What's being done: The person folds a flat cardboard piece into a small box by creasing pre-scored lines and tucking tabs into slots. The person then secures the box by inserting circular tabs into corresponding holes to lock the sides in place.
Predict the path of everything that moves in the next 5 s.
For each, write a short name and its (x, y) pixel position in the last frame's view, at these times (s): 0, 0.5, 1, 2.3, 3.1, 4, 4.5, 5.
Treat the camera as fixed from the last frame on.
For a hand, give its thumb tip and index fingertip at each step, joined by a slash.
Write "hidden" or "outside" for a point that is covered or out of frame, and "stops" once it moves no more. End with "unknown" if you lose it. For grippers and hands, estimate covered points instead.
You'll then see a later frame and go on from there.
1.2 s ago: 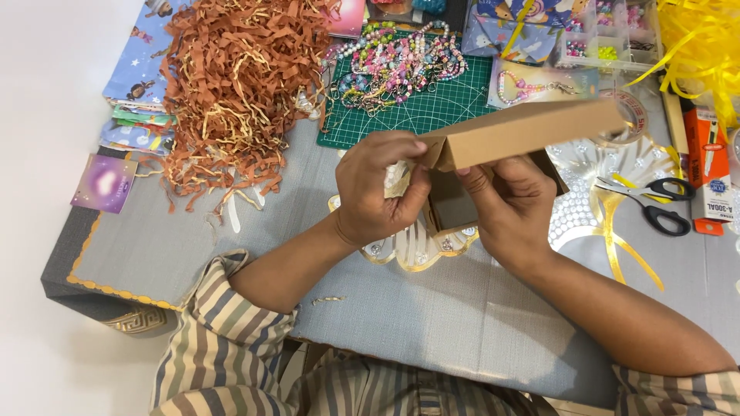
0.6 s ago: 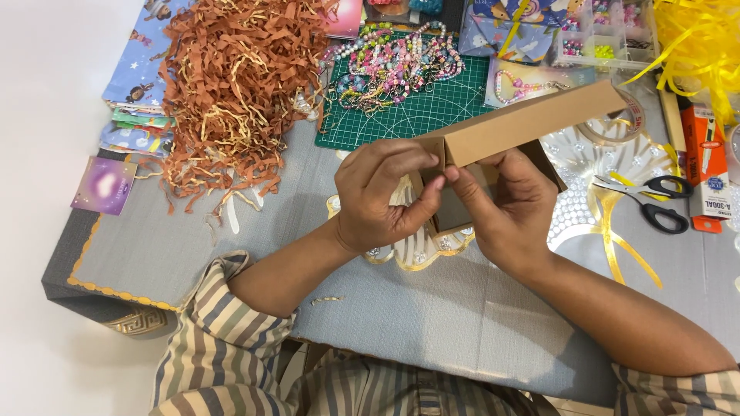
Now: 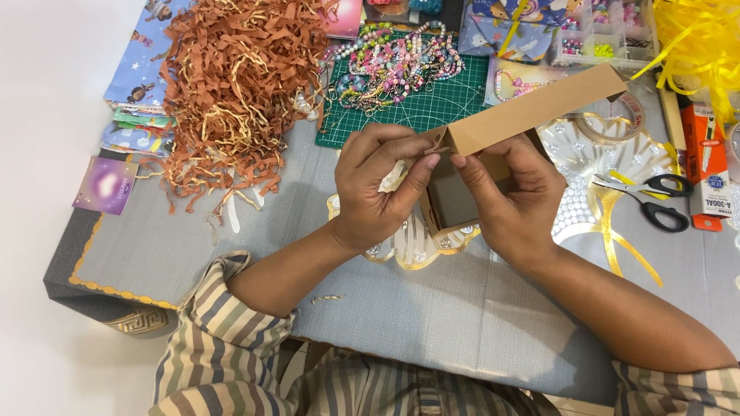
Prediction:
brown cardboard box with lid: (495, 153) (496, 153) (496, 151) (497, 145) (431, 130) (402, 183) (394, 173) (395, 169)
left hand: (433, 156)/(432, 146) (439, 159)/(438, 156) (443, 159)/(440, 164) (453, 176)/(450, 128) (372, 98)/(352, 65) (471, 229)/(451, 184) (436, 178)/(436, 173) (431, 171)/(426, 174)
right hand: (459, 156)/(465, 159) (461, 152)/(465, 163) (455, 159)/(465, 160) (448, 170)/(457, 174) (494, 107)/(508, 71) (474, 168)/(482, 116) (460, 178)/(475, 134) (465, 182)/(476, 174)

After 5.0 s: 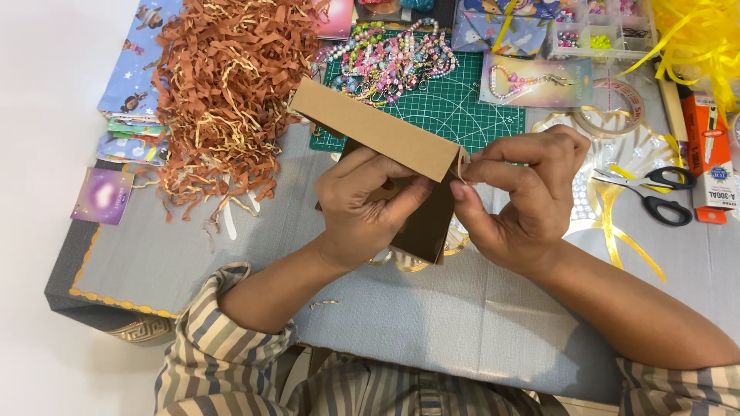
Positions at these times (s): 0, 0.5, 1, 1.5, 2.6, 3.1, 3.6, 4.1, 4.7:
left hand: (425, 171)/(419, 175) (429, 170)/(423, 168) (432, 175)/(429, 176) (441, 184)/(437, 179) (439, 185)/(434, 182) (442, 187)/(440, 182) (443, 190)/(440, 185) (430, 173)/(426, 173) (450, 188)/(451, 154)
right hand: (457, 182)/(469, 174) (453, 175)/(468, 178) (454, 177)/(471, 184) (463, 182)/(482, 188) (466, 191)/(484, 197) (463, 189)/(481, 194) (463, 190)/(481, 196) (469, 167)/(465, 161) (468, 146)/(470, 102)

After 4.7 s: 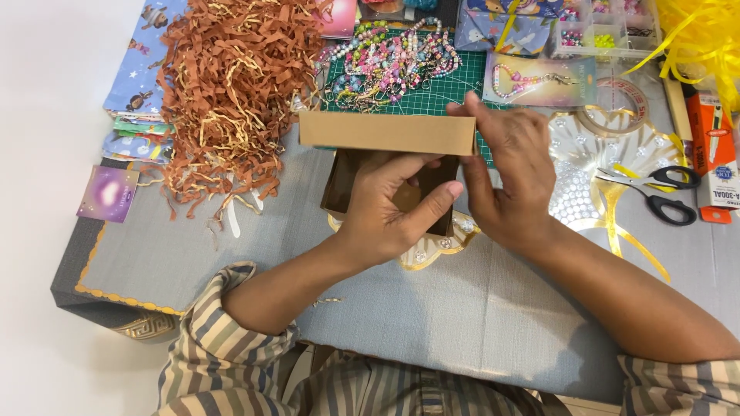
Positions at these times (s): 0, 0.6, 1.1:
brown cardboard box with lid: (388, 168) (459, 156) (400, 122)
left hand: (454, 186)/(454, 152) (423, 144)/(379, 65) (320, 95)/(307, 62)
right hand: (471, 144)/(473, 100) (567, 77)/(563, 44) (483, 125)/(456, 92)

